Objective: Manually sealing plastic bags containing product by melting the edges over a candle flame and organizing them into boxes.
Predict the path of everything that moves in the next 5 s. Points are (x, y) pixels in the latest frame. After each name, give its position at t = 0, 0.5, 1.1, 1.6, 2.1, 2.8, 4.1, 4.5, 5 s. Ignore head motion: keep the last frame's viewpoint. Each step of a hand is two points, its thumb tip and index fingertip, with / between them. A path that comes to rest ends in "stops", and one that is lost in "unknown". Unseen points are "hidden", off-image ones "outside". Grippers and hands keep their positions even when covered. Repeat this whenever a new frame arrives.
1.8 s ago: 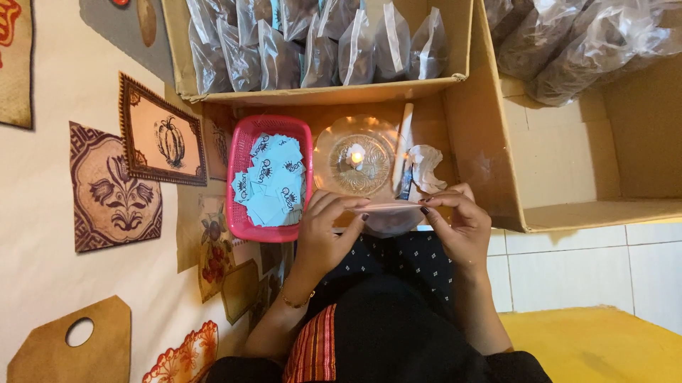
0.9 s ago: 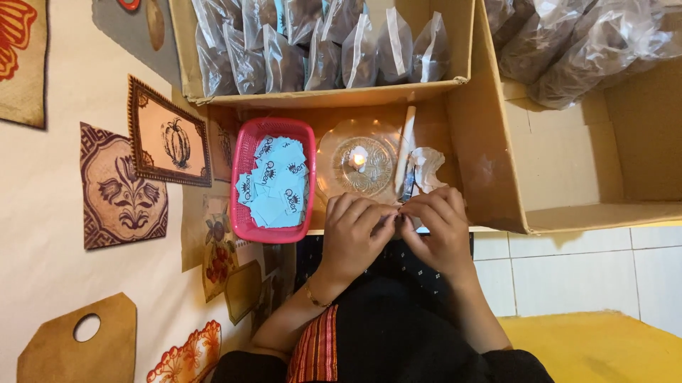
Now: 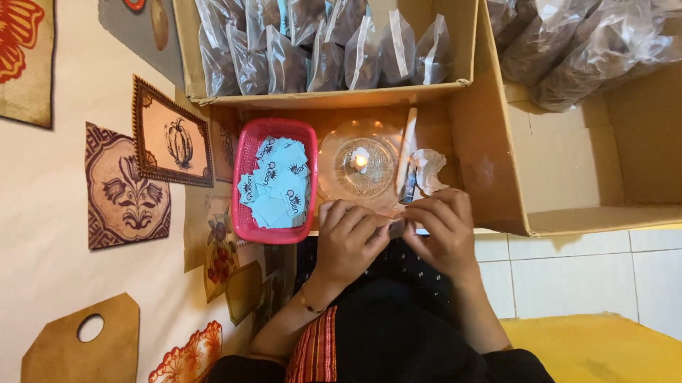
clear plastic bag of brown snacks: (392, 227) (389, 223) (388, 232) (387, 230) (383, 228) (399, 226) (397, 226) (397, 225) (408, 232)
left hand: (386, 220)/(385, 222) (386, 222)/(384, 222) (378, 227)/(381, 226) (365, 223)/(365, 223) (347, 218)/(349, 221) (383, 219)/(384, 218) (368, 213)/(372, 210) (368, 214)/(373, 211) (405, 221)/(409, 207)
right hand: (407, 214)/(404, 217) (396, 220)/(394, 223) (393, 231)/(397, 235) (402, 237)/(404, 239) (402, 234)/(403, 238) (420, 221)/(415, 220) (425, 227)/(427, 204) (427, 221)/(422, 211) (425, 217)/(419, 207)

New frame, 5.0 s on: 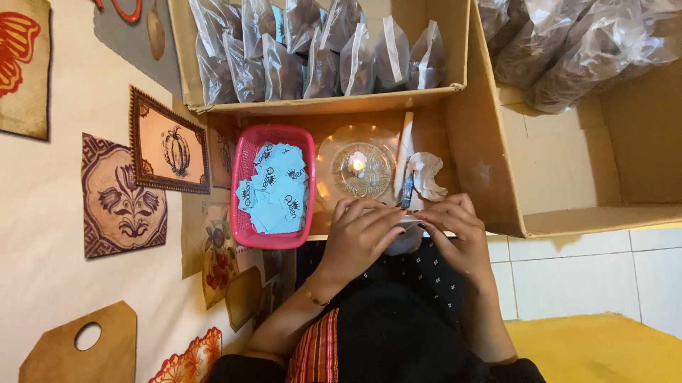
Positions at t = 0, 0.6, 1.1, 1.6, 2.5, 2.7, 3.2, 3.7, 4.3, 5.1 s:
clear plastic bag of brown snacks: (405, 237) (410, 236) (400, 241) (397, 235) (389, 241) (386, 250) (389, 254) (380, 255) (371, 250) (385, 229)
left hand: (401, 226)/(404, 213) (399, 219)/(399, 216) (395, 227)/(398, 215) (392, 224)/(394, 214) (390, 234)/(393, 232) (385, 243)/(386, 243) (376, 251)/(379, 250) (370, 248)/(373, 248) (365, 243)/(366, 242) (371, 222)/(372, 221)
right hand: (421, 222)/(415, 212) (420, 217)/(415, 215) (421, 219)/(431, 204) (417, 217)/(428, 211) (397, 229)/(397, 231) (398, 235)/(397, 238) (408, 244)/(406, 241) (396, 234)/(395, 237) (379, 235)/(375, 236) (422, 202)/(415, 204)

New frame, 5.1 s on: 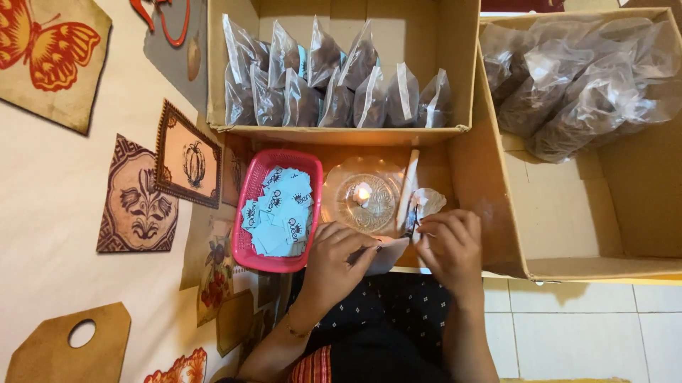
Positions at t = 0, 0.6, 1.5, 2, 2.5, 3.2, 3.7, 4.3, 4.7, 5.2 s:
clear plastic bag of brown snacks: (388, 254) (383, 252) (392, 254) (395, 256) (394, 257) (405, 258) (400, 256) (410, 247) (414, 260) (424, 260)
left hand: (375, 246)/(376, 245) (371, 246)/(371, 245) (385, 246)/(384, 244) (370, 244)/(371, 246) (341, 237)/(339, 234) (388, 245)/(389, 242) (368, 242)/(369, 240) (364, 251)/(370, 238) (412, 246)/(417, 241) (400, 250)/(413, 248)
right hand: (426, 231)/(419, 232) (429, 229)/(423, 228) (398, 244)/(395, 244) (417, 252)/(414, 251) (428, 251)/(425, 251) (423, 250)/(420, 250) (424, 250)/(420, 250) (434, 242)/(429, 245) (429, 240)/(424, 244) (444, 256)/(441, 258)

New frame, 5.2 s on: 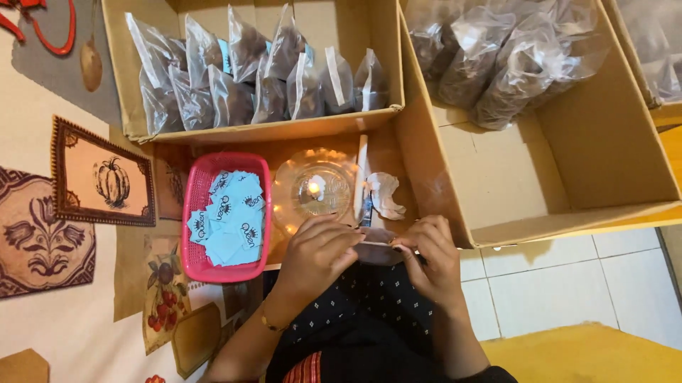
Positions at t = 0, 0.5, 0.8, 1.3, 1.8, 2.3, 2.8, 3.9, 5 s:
clear plastic bag of brown snacks: (376, 248) (370, 248) (366, 251) (360, 254) (360, 256) (354, 257) (346, 252) (347, 234) (344, 235)
left hand: (352, 241)/(363, 237) (353, 249)/(367, 235) (346, 243)/(360, 241) (337, 243)/(354, 241) (340, 250)/(356, 242) (329, 252)/(350, 247) (338, 230)/(342, 228) (315, 206)/(317, 204) (308, 206)/(311, 207)
right hand: (395, 241)/(392, 243) (381, 240)/(377, 242) (376, 244)/(372, 245) (373, 244)/(367, 245) (370, 243)/(365, 245) (364, 244)/(360, 247) (349, 229)/(347, 217) (340, 193)/(335, 192) (332, 191)/(329, 192)

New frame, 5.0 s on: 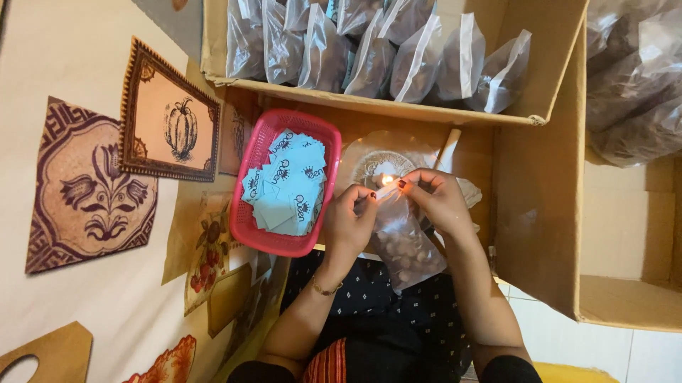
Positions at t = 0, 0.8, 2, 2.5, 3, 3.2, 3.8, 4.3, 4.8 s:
left hand: (373, 199)/(375, 199) (366, 205)/(369, 203) (380, 193)/(382, 195) (373, 197)/(376, 196) (372, 201)/(375, 201) (377, 196)/(380, 196) (377, 192)/(380, 193) (367, 211)/(370, 206) (397, 237)/(397, 241)
right hand: (404, 189)/(400, 188) (395, 194)/(395, 196) (410, 187)/(407, 182) (403, 185)/(401, 182) (402, 187)/(402, 190) (407, 188)/(405, 187) (406, 189)/(405, 184) (402, 194)/(399, 193) (428, 232)/(426, 209)

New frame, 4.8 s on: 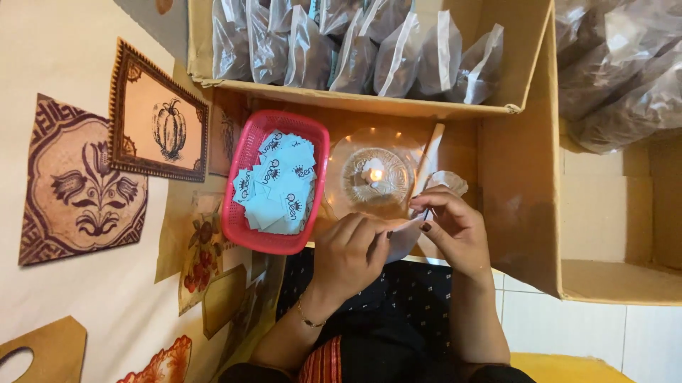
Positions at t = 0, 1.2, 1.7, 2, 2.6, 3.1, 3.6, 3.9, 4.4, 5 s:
clear plastic bag of brown snacks: (401, 239) (410, 253) (415, 250) (410, 249) (399, 246) (395, 233) (397, 230) (402, 226) (399, 227) (393, 230)
left hand: (388, 227)/(389, 231) (400, 246)/(398, 249) (403, 245)/(398, 246) (403, 241)/(400, 247) (388, 230)/(391, 231) (365, 203)/(362, 198) (362, 192)/(357, 179) (367, 188)/(360, 176) (357, 188)/(353, 176) (352, 193)/(344, 186)
right hand: (418, 221)/(415, 199) (411, 252)/(406, 235) (402, 255)/(410, 213) (404, 241)/(412, 231) (406, 229)/(405, 213) (398, 184)/(397, 185) (405, 176)/(401, 176) (410, 170)/(408, 171) (403, 174)/(404, 173) (394, 175)/(395, 173)

